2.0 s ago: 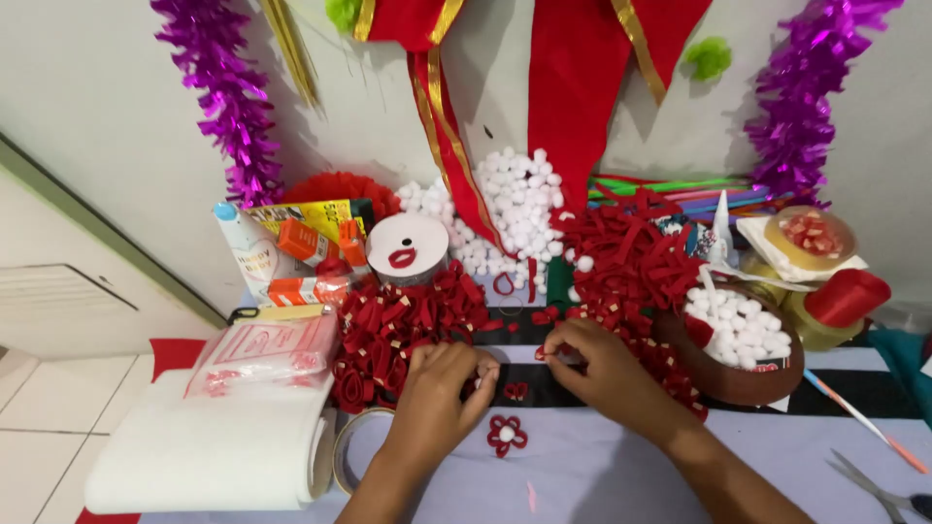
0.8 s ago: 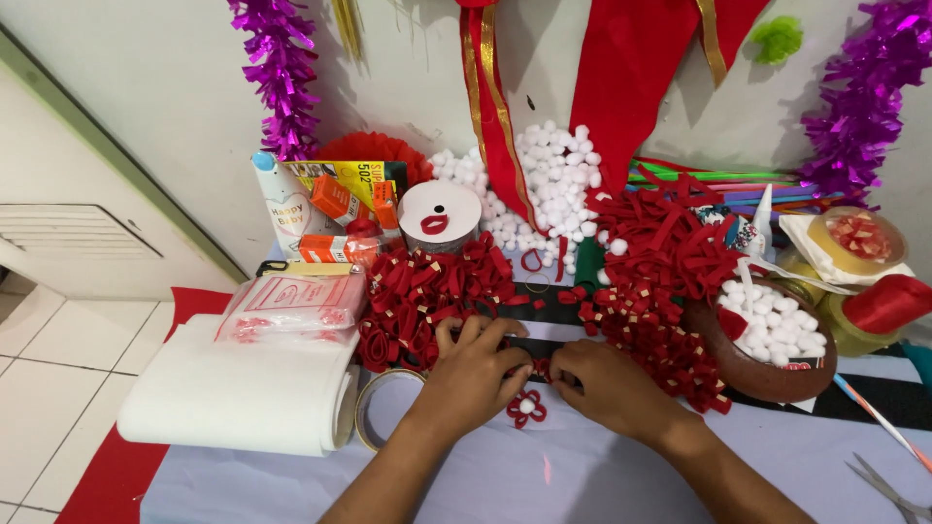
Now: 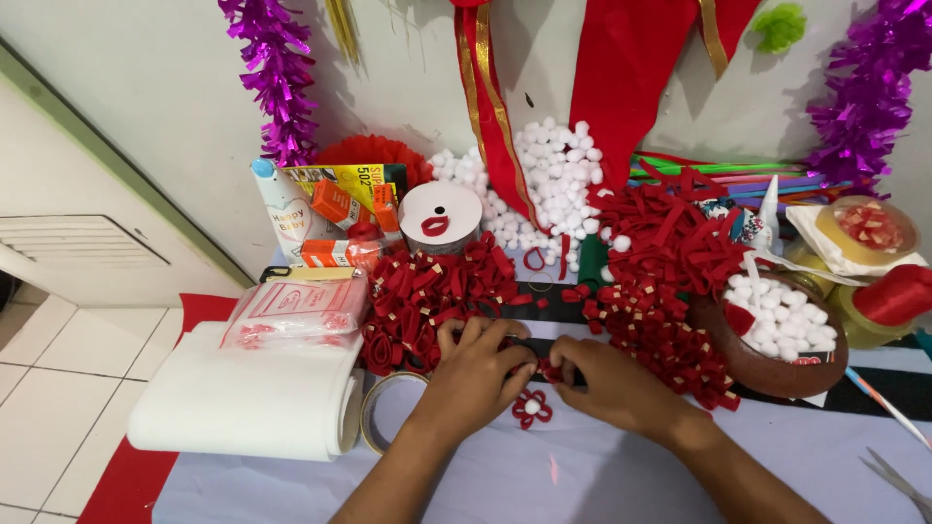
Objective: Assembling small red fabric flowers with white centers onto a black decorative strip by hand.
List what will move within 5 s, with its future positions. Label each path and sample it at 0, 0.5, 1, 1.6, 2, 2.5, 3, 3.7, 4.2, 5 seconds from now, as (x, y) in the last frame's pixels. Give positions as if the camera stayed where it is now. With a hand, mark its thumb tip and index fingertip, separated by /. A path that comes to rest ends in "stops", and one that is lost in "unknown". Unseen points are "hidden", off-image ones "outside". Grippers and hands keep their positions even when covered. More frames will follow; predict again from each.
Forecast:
small red fabric loop: hidden hidden hidden hidden (547, 341) (544, 348) (540, 348) (538, 360) (544, 350) (539, 349)
left hand: (531, 367)/(528, 365) (526, 354)/(525, 351) (526, 354)/(526, 350) (528, 357)/(530, 352) (535, 358)/(543, 329) (533, 353)/(530, 355) (532, 352)/(530, 352) (535, 353)/(530, 355) (544, 366)/(541, 339) (539, 358)/(549, 347)
right hand: (553, 385)/(554, 377) (620, 316)/(609, 311) (582, 329)/(595, 325) (594, 322)/(599, 320) (554, 350)/(550, 341) (550, 356)/(550, 338) (549, 356)/(547, 348) (547, 363)/(543, 362) (548, 362)/(551, 360) (547, 359)/(545, 351)

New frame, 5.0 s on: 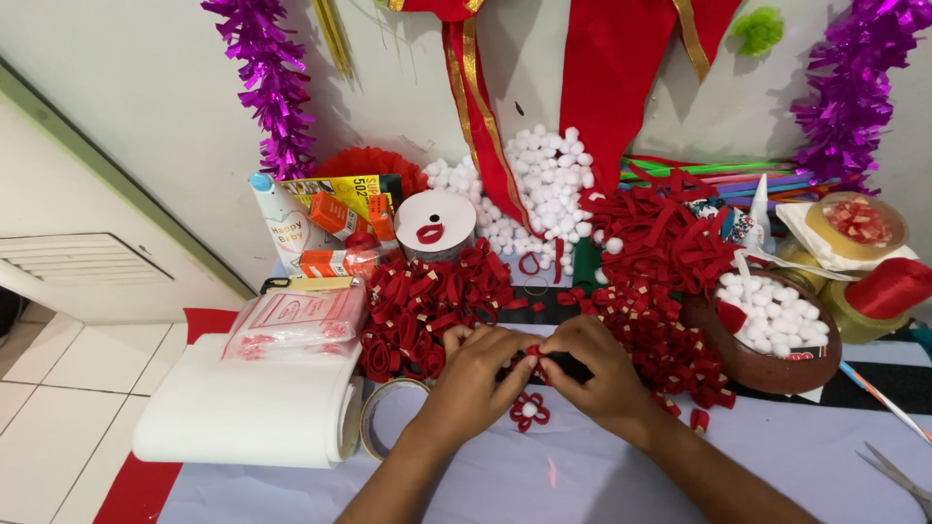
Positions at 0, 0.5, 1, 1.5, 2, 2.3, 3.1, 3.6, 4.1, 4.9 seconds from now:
left hand: (533, 360)/(543, 349) (536, 361)/(543, 343) (533, 363)/(534, 356) (521, 354)/(514, 362) (526, 368)/(514, 372) (531, 377)/(519, 381) (530, 378)/(523, 382) (524, 365)/(521, 364) (536, 384)/(533, 375) (532, 379)/(523, 367)
right hand: (542, 361)/(540, 353) (548, 355)/(545, 360) (543, 358)/(542, 360) (561, 341)/(559, 332) (560, 342)/(556, 333) (556, 347)/(552, 348) (556, 388)/(567, 391) (560, 391)/(568, 383) (555, 389)/(545, 374) (548, 393)/(539, 362)

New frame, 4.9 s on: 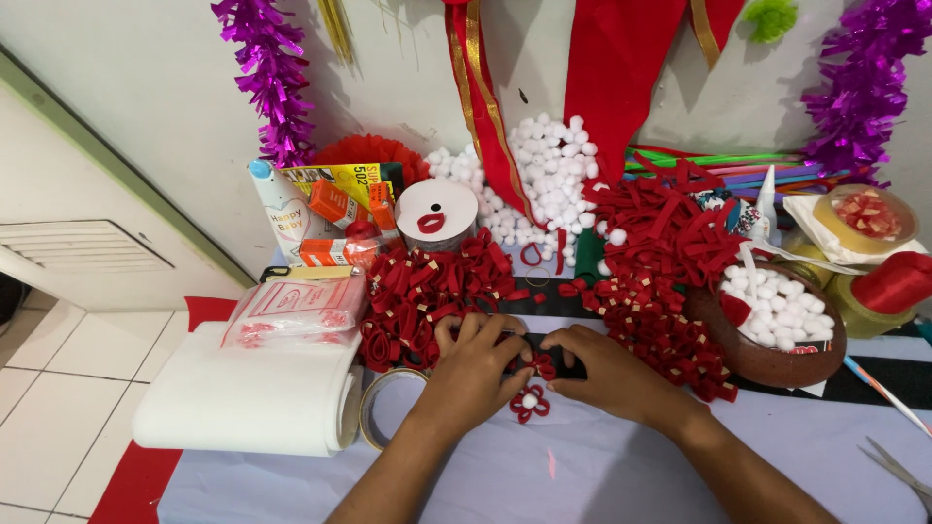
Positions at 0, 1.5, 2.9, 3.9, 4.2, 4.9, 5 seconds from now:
right hand: (548, 385)/(539, 354) (603, 311)/(607, 310) (548, 353)/(543, 361) (552, 355)/(546, 358) (551, 349)/(547, 357) (551, 360)/(550, 371) (547, 362)/(552, 373)

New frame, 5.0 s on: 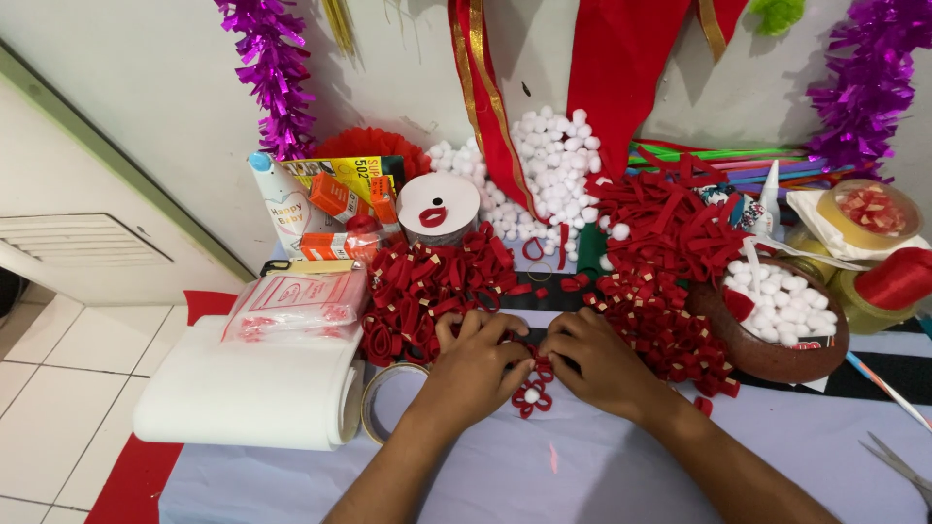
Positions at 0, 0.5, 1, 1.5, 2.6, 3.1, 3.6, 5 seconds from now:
left hand: (528, 364)/(521, 363) (525, 360)/(522, 358) (526, 365)/(521, 363) (530, 361)/(523, 363) (527, 357)/(522, 357) (505, 344)/(520, 341) (511, 350)/(520, 340) (501, 336)/(514, 325)
right hand: (549, 356)/(553, 367) (555, 349)/(553, 359) (548, 361)/(556, 374) (543, 387)/(551, 382) (538, 372)/(537, 366) (547, 377)/(536, 350) (543, 379)/(535, 336) (568, 336)/(549, 333)

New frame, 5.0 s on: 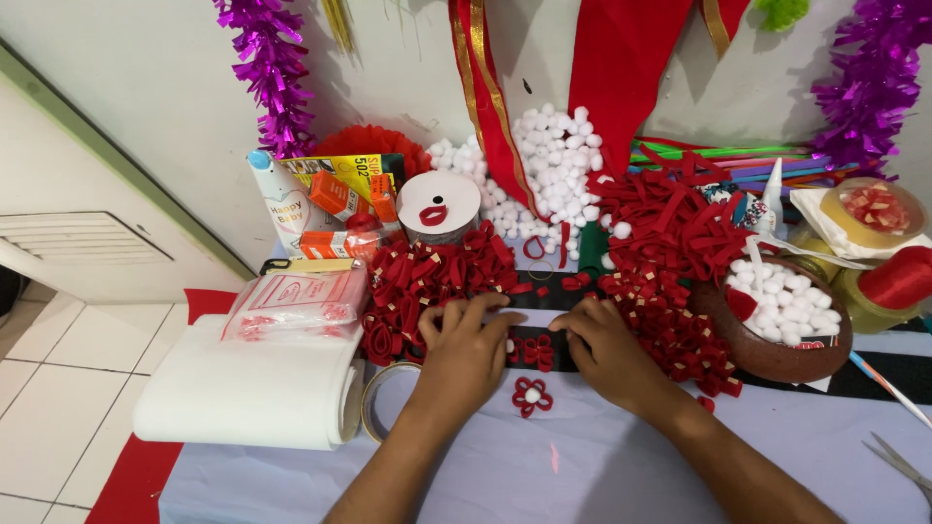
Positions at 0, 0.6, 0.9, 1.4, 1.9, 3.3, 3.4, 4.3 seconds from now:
white pom-pom: hidden hidden hidden hidden hidden (797, 276) (780, 256) (536, 342)
right hand: (570, 336)/(551, 332) (548, 371)/(542, 336) (556, 365)/(544, 333) (556, 373)/(541, 336) (576, 317)/(577, 296) (766, 285)/(758, 278) (783, 259)/(773, 254) (542, 345)/(531, 339)

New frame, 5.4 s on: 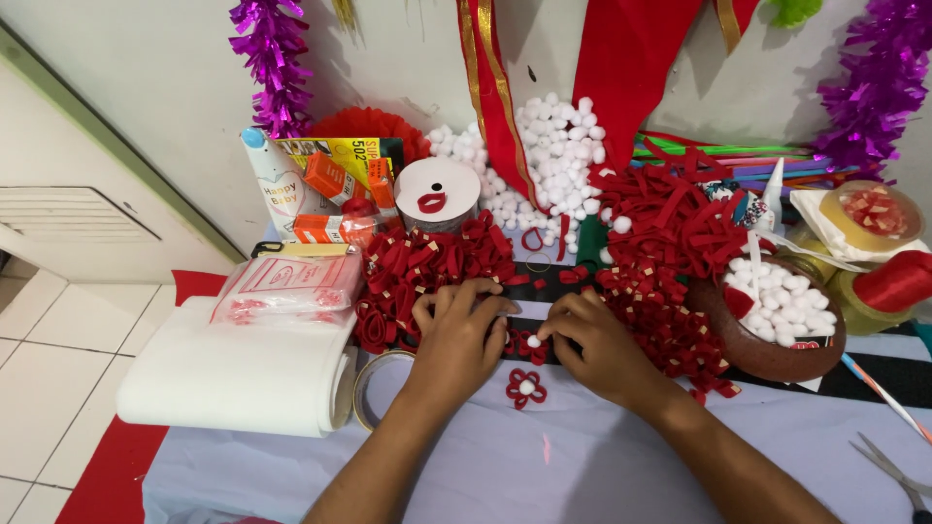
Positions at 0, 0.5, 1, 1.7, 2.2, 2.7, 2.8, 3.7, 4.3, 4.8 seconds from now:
left hand: (502, 322)/(510, 314) (501, 323)/(510, 315) (502, 323)/(510, 315) (501, 323)/(509, 315) (499, 322)/(508, 312) (498, 320)/(506, 310) (499, 320)/(507, 310) (496, 311)/(508, 284) (487, 299)/(495, 287) (502, 313)/(507, 304)
right hand: (554, 335)/(541, 341) (556, 341)/(543, 319) (537, 369)/(529, 323) (535, 363)/(525, 324) (546, 365)/(537, 322) (541, 363)/(534, 325) (541, 363)/(534, 324) (604, 294)/(598, 279) (616, 282)/(608, 280) (566, 334)/(556, 325)

